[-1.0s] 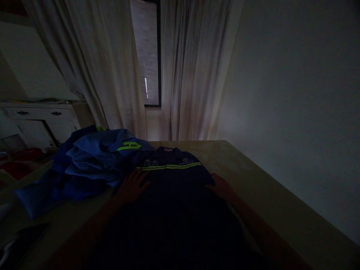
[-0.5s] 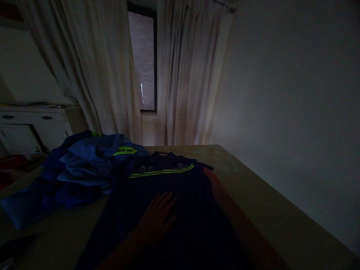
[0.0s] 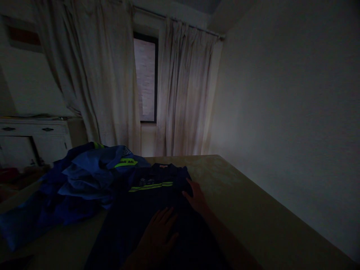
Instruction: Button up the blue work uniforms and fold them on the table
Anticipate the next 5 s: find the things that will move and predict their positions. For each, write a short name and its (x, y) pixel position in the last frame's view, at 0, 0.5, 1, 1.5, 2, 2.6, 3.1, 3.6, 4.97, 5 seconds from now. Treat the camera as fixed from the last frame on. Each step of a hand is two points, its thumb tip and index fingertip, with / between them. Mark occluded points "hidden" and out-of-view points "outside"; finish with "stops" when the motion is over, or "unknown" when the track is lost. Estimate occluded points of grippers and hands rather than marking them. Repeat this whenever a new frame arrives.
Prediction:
navy work shirt with neon stripes: (160, 219) (165, 219) (169, 219) (167, 215) (171, 220) (170, 215) (170, 219) stops
left hand: (176, 233)/(179, 214) (172, 229)/(178, 214) (167, 213)/(163, 199) (125, 180)/(125, 180) (142, 194)/(144, 188) (165, 201)/(170, 193) (165, 201)/(172, 193) stops
right hand: (183, 190)/(186, 177) (197, 164)/(197, 164) (188, 213)/(187, 195) unknown

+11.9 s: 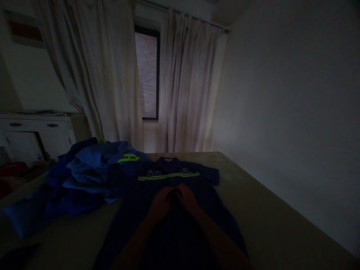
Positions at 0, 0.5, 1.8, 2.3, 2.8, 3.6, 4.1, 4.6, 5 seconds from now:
left hand: (168, 197)/(174, 189) (167, 199)/(174, 189) (167, 198)/(175, 188) (167, 195)/(172, 186) (166, 194)/(170, 184) (170, 188)/(169, 184) stops

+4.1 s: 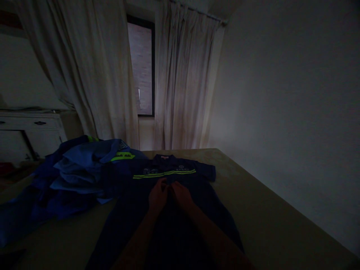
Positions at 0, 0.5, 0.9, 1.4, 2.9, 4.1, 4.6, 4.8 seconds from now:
navy work shirt with neon stripes: (167, 211) (167, 212) (167, 212) (166, 209) (167, 214) (168, 218) stops
left hand: (166, 185)/(166, 180) (167, 185)/(166, 179) (167, 186)/(165, 180) (168, 186)/(168, 180) (168, 188)/(169, 181) (170, 202)/(168, 193) (169, 197)/(169, 193) (175, 202)/(170, 215)
right hand: (170, 187)/(169, 190) (171, 187)/(170, 189) (171, 189)/(170, 189) (173, 189)/(171, 190) (172, 188)/(171, 189) (174, 211)/(173, 211) (174, 208)/(177, 206) (177, 243)/(178, 232)

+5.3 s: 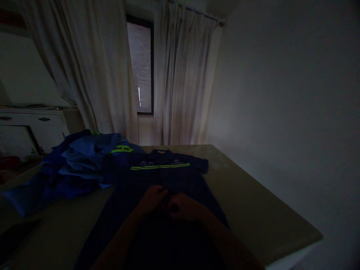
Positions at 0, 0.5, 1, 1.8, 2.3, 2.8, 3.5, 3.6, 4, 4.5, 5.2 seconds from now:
left hand: (170, 191)/(163, 198) (178, 208)/(179, 204) (171, 203)/(172, 197) (171, 204)/(171, 192) (171, 204)/(172, 193) (166, 203)/(168, 189) (162, 189)/(165, 186) (161, 189)/(164, 186) (161, 184)/(164, 185) stops
right hand: (170, 218)/(166, 218) (173, 188)/(176, 192) (177, 184)/(176, 181) (167, 253)/(164, 238) (171, 266)/(168, 258) outside (164, 181)/(165, 186) (163, 182)/(164, 186) (165, 183)/(166, 184) stops

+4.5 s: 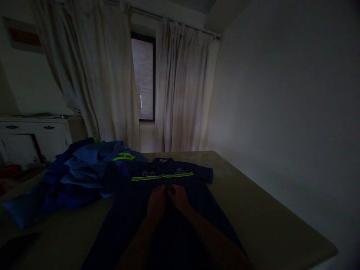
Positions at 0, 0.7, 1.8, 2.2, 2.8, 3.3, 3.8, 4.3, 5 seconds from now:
left hand: (164, 191)/(167, 193) (164, 190)/(166, 192) (164, 192)/(165, 191) (165, 192)/(166, 192) (160, 197)/(165, 194) (168, 214)/(169, 214) (167, 214)/(171, 215) (164, 213)/(168, 214) (165, 215)/(166, 216)
right hand: (167, 189)/(168, 191) (169, 190)/(168, 191) (169, 190)/(167, 191) (169, 190)/(168, 190) (171, 218)/(172, 211) (175, 210)/(173, 209) (172, 212)/(173, 211) (174, 213)/(171, 213) (171, 214)/(169, 213)

